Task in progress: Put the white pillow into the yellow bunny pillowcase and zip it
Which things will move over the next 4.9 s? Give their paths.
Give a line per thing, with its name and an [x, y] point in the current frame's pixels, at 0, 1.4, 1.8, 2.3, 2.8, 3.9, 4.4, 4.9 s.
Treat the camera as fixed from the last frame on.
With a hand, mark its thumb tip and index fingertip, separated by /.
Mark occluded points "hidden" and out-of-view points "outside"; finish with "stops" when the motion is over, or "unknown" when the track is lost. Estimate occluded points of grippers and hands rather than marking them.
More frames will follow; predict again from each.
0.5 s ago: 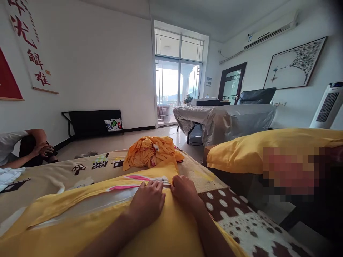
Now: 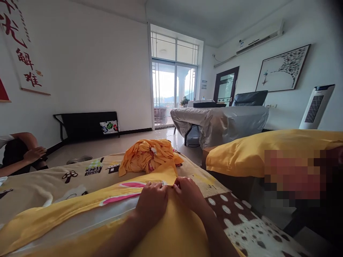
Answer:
left hand: [165, 190]/[167, 194] [170, 187]/[170, 192] [170, 188]/[171, 194] [172, 196]/[172, 194] [171, 197]/[171, 193] [169, 192]/[172, 189] [166, 184]/[168, 190] [161, 185]/[162, 193]
right hand: [176, 185]/[175, 188] [173, 183]/[173, 188] [174, 186]/[172, 192] [179, 192]/[172, 196] [173, 187]/[171, 192] [172, 183]/[173, 188] [174, 190]/[172, 191] [176, 191]/[175, 192]

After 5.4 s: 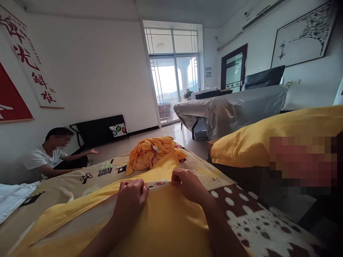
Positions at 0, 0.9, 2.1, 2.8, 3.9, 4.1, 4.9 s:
yellow bunny pillowcase with white pillow inside: [139, 221] [129, 239] [105, 242] outside outside outside outside
left hand: [144, 185]/[144, 194] [127, 196]/[126, 205] [62, 216]/[55, 229] [39, 233]/[39, 243] [19, 243]/[15, 256] [18, 246]/outside [19, 246]/outside
right hand: [176, 183]/[175, 186] [139, 198]/[137, 204] [138, 194]/[137, 201] [78, 226]/[80, 229] [36, 242]/[37, 247] [38, 243]/[39, 247] [40, 243]/[41, 246]

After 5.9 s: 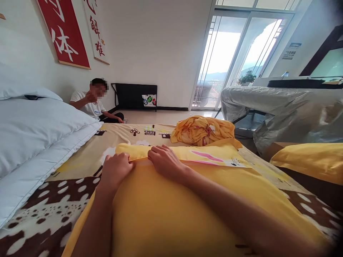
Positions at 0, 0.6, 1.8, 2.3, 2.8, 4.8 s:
yellow bunny pillowcase with white pillow inside: [174, 200] [172, 200] [175, 185] [178, 187] [191, 195] [191, 195]
right hand: [150, 157]/[151, 160] [196, 161]/[195, 166] [284, 139]/[272, 140] [237, 174]/[229, 172] unknown

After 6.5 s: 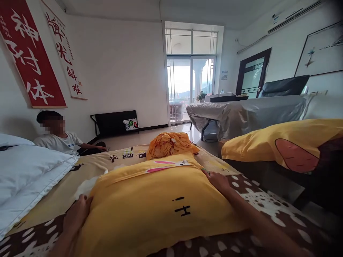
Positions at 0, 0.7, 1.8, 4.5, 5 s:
yellow bunny pillowcase with white pillow inside: [155, 200] [158, 206] [154, 196] [153, 188] [159, 183]
left hand: [91, 201]/[89, 196] [126, 181]/[127, 175] unknown
right hand: [203, 171]/[205, 176] [177, 168]/[177, 162] [214, 182]/[216, 190] unknown

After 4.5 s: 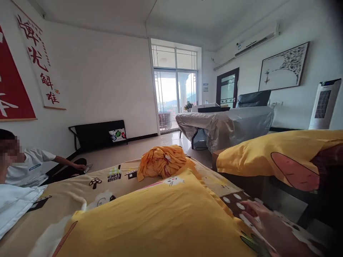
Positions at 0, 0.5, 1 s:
yellow bunny pillowcase with white pillow inside: [147, 221] [154, 212] [153, 212]

